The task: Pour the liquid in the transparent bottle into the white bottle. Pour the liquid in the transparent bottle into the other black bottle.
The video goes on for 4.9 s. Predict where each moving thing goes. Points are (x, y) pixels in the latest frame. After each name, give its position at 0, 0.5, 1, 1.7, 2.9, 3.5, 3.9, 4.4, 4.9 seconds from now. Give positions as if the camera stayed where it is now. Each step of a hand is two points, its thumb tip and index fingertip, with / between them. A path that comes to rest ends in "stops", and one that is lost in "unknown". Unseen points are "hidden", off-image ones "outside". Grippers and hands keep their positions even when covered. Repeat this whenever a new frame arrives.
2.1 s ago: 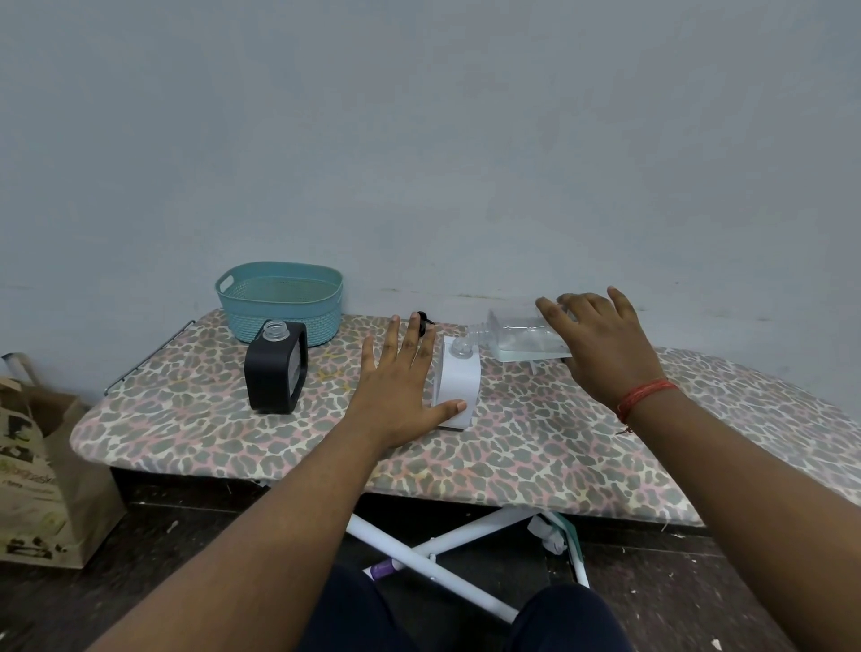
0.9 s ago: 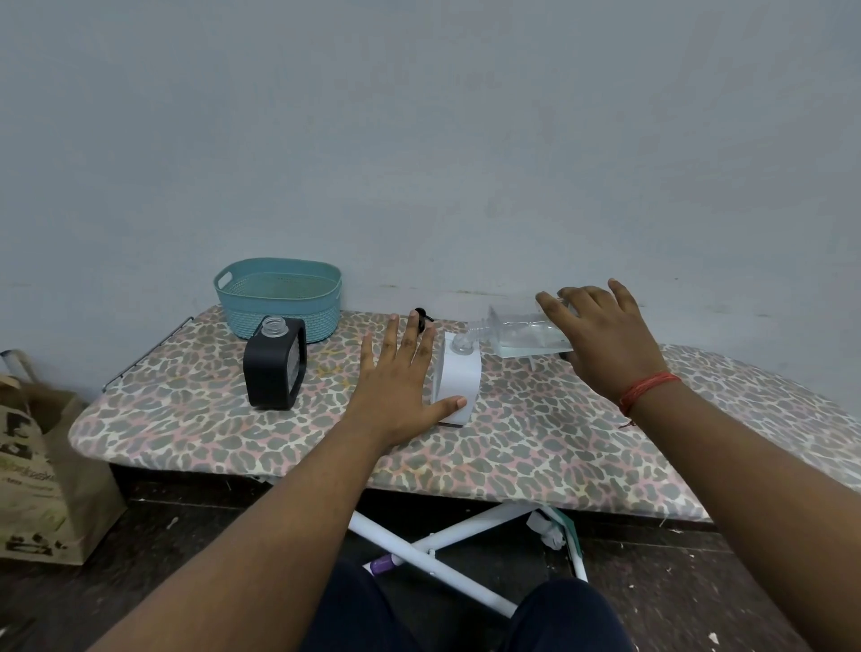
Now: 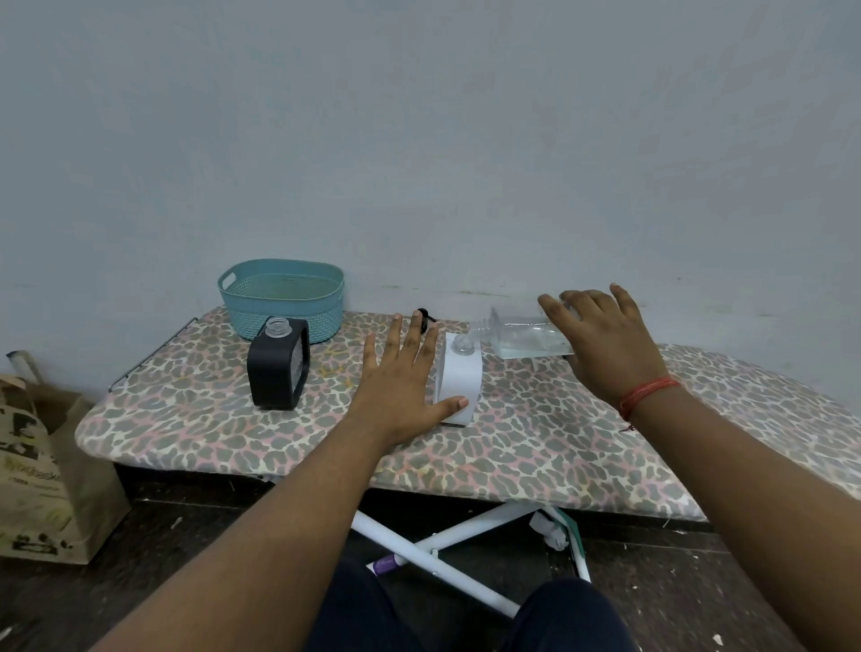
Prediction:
transparent plastic bottle: (541, 332) (536, 351) (571, 348) (582, 363) stops
white dispenser bottle: (460, 378) (458, 379) (458, 379) (458, 379) (439, 370) (380, 364) (377, 369) stops
left hand: (462, 395)/(430, 320) (461, 395)/(429, 322) (454, 398)/(422, 331) (455, 403)/(424, 337) (425, 357)/(432, 339) (363, 355)/(371, 339) (353, 351)/(348, 333) (445, 372)/(427, 311) (519, 352)/(505, 309)
right hand: (584, 344)/(551, 298) (555, 388)/(553, 329) (544, 374)/(585, 346) (540, 392)/(597, 364) (440, 371)/(443, 350) (377, 367)/(381, 343) (385, 374)/(406, 351) (514, 391)/(525, 383) (615, 401)/(638, 388)

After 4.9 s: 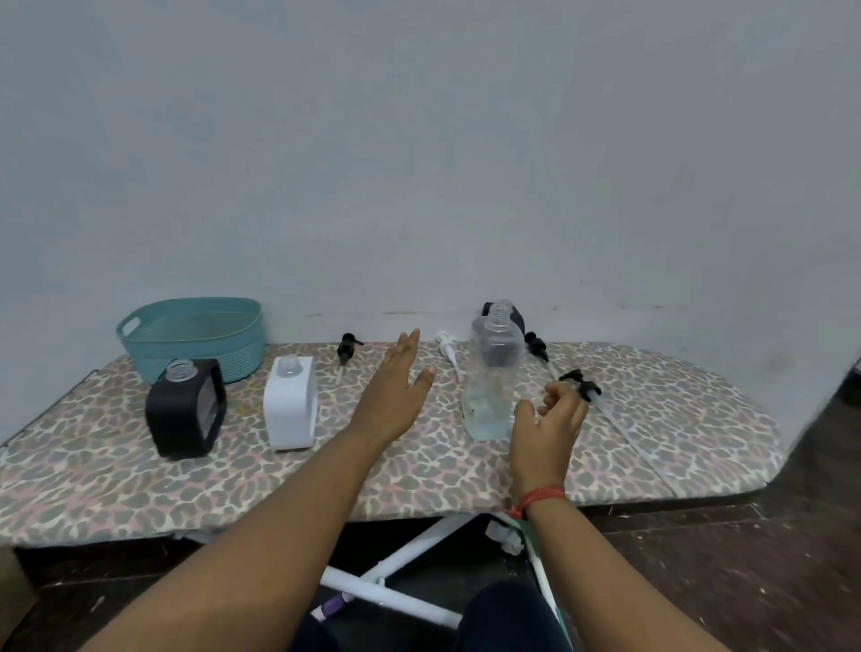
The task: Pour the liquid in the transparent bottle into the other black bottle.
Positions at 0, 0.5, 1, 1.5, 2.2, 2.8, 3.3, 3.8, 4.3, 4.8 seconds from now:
transparent plastic bottle: (492, 375) (492, 375) (492, 375) (492, 375) (492, 375) (492, 375) (493, 371) (479, 364) (480, 366) (481, 358)
black dispenser bottle: (500, 331) (500, 331) (505, 330) (468, 317) (410, 405) stops
left hand: (433, 366)/(417, 326) (500, 330)/(484, 288) (505, 348)/(493, 305) (480, 317)/(451, 282) (416, 404)/(397, 350) (402, 409)/(392, 354) (413, 432)/(369, 369) (414, 428)/(371, 369) (416, 413)/(372, 350) (416, 415)/(372, 352)
right hand: (524, 402)/(543, 387) (549, 387)/(548, 377) (548, 382)/(545, 379) (546, 381)/(542, 378) (540, 384)/(533, 386) (533, 383)/(528, 391) (464, 392)/(505, 363) (480, 393)/(495, 338) (502, 402)/(489, 341) (507, 391)/(486, 332)

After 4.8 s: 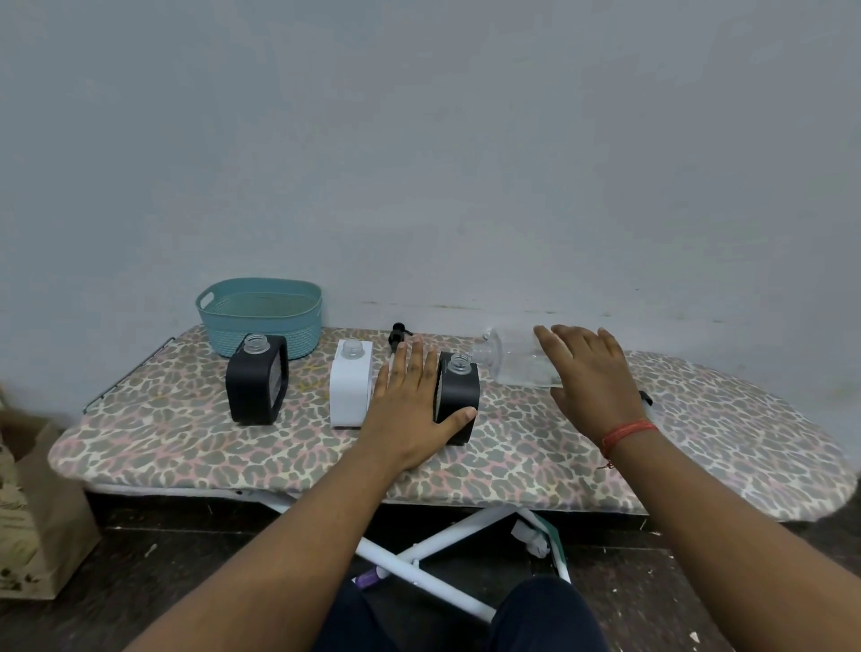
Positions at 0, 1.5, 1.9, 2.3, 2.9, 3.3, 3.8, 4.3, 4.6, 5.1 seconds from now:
right hand: (559, 392)/(544, 332) (571, 367)/(541, 316) (567, 369)/(540, 318) (568, 368)/(539, 317) (572, 362)/(540, 315) (571, 360)/(539, 314) (572, 358)/(538, 313) (570, 357)/(538, 311) (561, 379)/(542, 325) (526, 393)/(558, 351)

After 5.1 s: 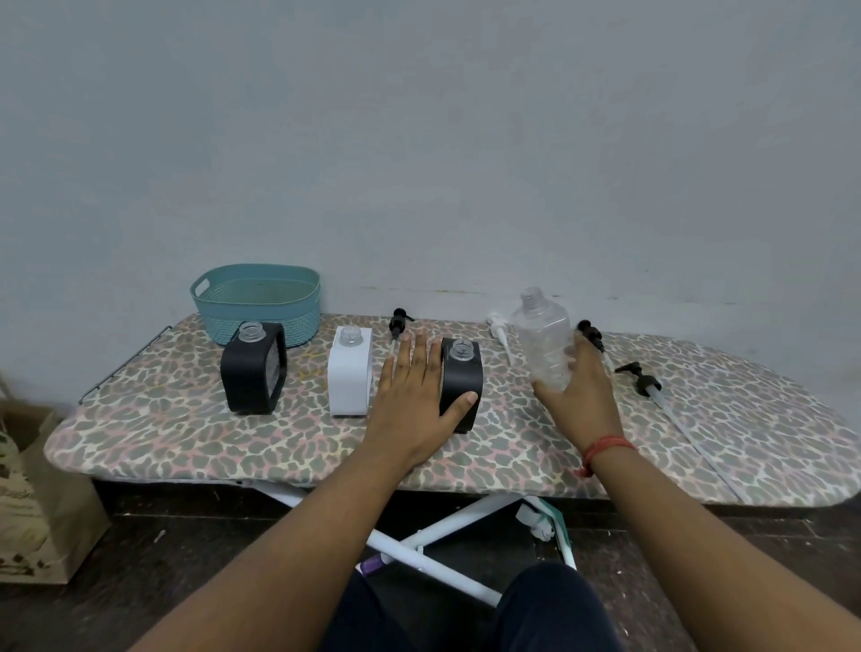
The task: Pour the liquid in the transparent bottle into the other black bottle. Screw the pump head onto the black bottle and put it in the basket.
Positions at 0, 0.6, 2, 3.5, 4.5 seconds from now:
black pump head: (397, 323) (397, 323) (397, 323) hidden (261, 247)
left hand: (469, 390)/(433, 334) (469, 397)/(431, 344) (451, 422)/(412, 357) (273, 381)/(214, 342) (274, 382)/(221, 348)
right hand: (531, 379)/(564, 335) (529, 376)/(582, 348) (509, 405)/(527, 385) (394, 325)/(395, 327) (260, 246)/(258, 232)

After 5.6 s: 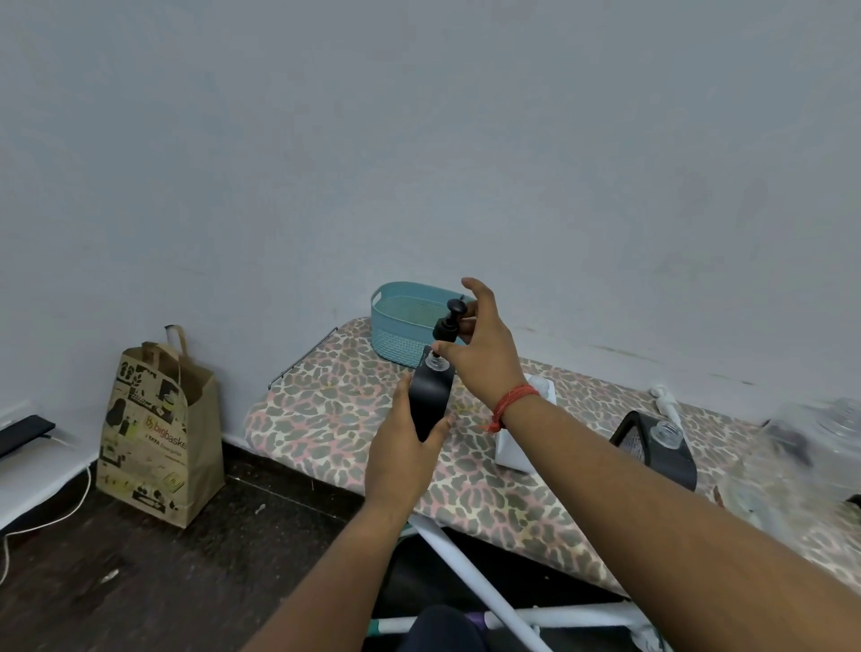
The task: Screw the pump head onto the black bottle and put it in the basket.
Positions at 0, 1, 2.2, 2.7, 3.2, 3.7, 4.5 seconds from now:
black pump head: (449, 324) (444, 340) stops
right hand: (436, 348)/(461, 282) (426, 355)/(454, 300) (429, 361)/(454, 310) (425, 358)/(456, 310) (429, 357)/(458, 310) (431, 362)/(455, 317) (428, 362)/(441, 353)

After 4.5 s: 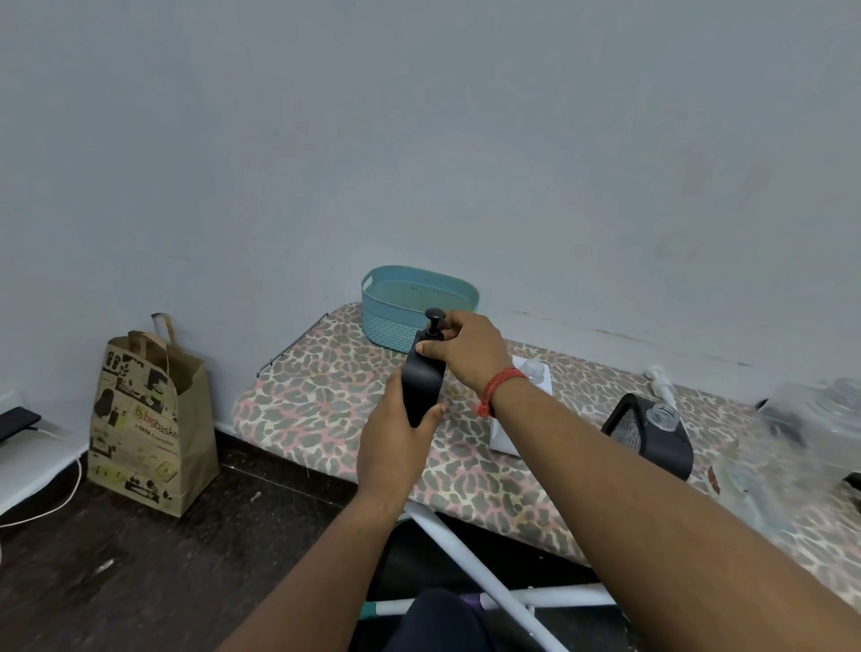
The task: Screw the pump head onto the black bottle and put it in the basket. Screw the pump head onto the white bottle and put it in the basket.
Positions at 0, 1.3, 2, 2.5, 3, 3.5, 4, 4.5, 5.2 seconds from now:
white dispenser bottle: (513, 421) (513, 421) (513, 421) (513, 421) (529, 403) stops
white pump head: (659, 383) (659, 383) hidden hidden hidden (638, 321) (600, 290) (563, 328) (545, 350)
left hand: (443, 401)/(412, 362) (441, 403)/(412, 366) (481, 435)/(464, 398) (540, 434)/(485, 374) (544, 437)/(521, 378) (545, 436)/(522, 376) (547, 436)/(521, 377) (546, 436)/(513, 376) (542, 436)/(505, 376)
right hand: (421, 348)/(434, 338) (419, 345)/(434, 335) (592, 316)/(599, 306) (655, 364)/(673, 380) (656, 386)/(656, 394) (636, 321)/(625, 316) (580, 293)/(588, 277) (541, 351)/(550, 337) (530, 369)/(529, 349)

